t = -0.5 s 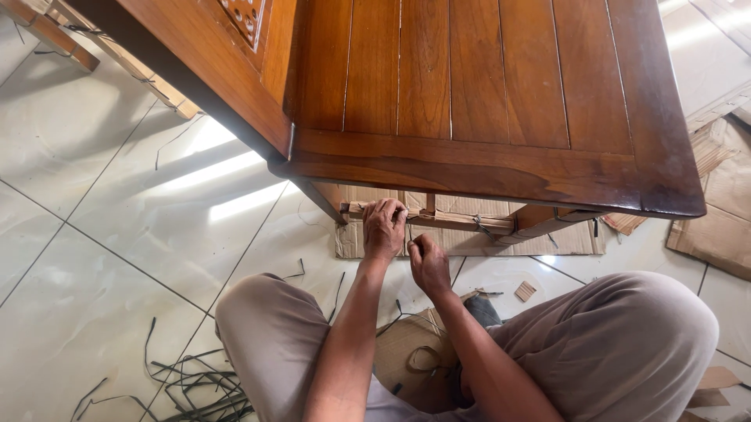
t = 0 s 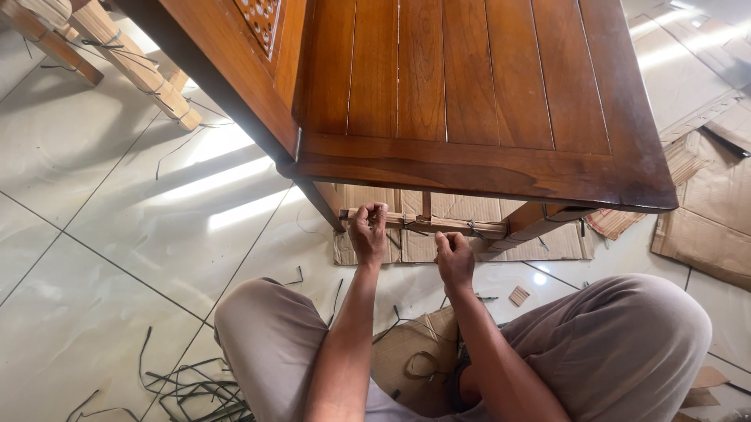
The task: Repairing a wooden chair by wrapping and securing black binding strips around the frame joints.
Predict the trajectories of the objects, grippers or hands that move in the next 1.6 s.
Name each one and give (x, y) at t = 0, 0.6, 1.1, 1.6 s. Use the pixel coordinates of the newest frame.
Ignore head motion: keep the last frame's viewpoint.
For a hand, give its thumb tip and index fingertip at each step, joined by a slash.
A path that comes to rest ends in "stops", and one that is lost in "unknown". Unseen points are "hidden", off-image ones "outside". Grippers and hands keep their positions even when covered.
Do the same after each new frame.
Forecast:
black binding strip: (410, 229) (406, 230) (405, 231) (377, 243)
left hand: (385, 206)/(385, 207) (395, 206)/(396, 205) (395, 211)/(397, 210) (304, 202)/(273, 186)
right hand: (440, 236)/(439, 242) (464, 228)/(458, 236) (472, 236)/(463, 243) (544, 221)/(563, 231)

